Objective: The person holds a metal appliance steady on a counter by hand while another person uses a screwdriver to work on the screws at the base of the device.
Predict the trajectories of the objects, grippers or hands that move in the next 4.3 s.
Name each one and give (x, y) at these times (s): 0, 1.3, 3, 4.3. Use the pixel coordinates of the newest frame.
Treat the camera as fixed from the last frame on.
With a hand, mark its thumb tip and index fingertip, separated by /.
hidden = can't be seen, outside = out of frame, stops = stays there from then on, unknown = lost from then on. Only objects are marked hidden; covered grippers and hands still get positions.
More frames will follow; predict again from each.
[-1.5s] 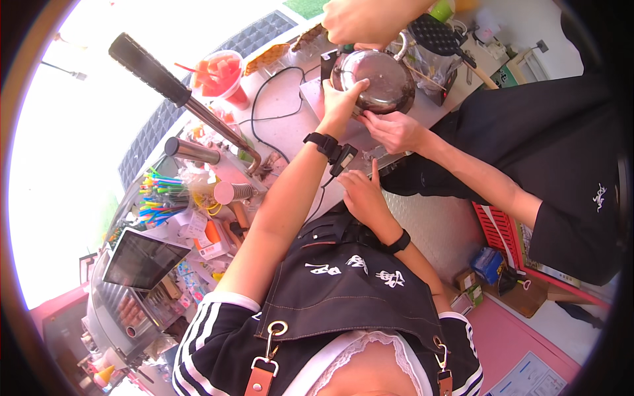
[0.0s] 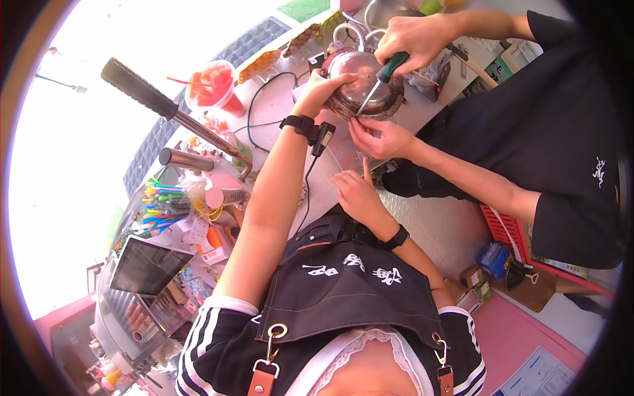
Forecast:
left hand: (352, 75)/(332, 72) (350, 72)/(342, 71) (351, 73)/(332, 69) (354, 71)/(350, 69)

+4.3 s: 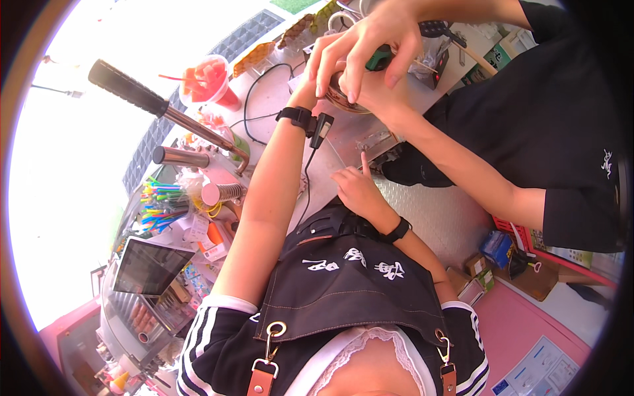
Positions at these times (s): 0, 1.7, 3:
left hand: (355, 60)/(351, 59) (345, 63)/(330, 57) (354, 61)/(334, 54)

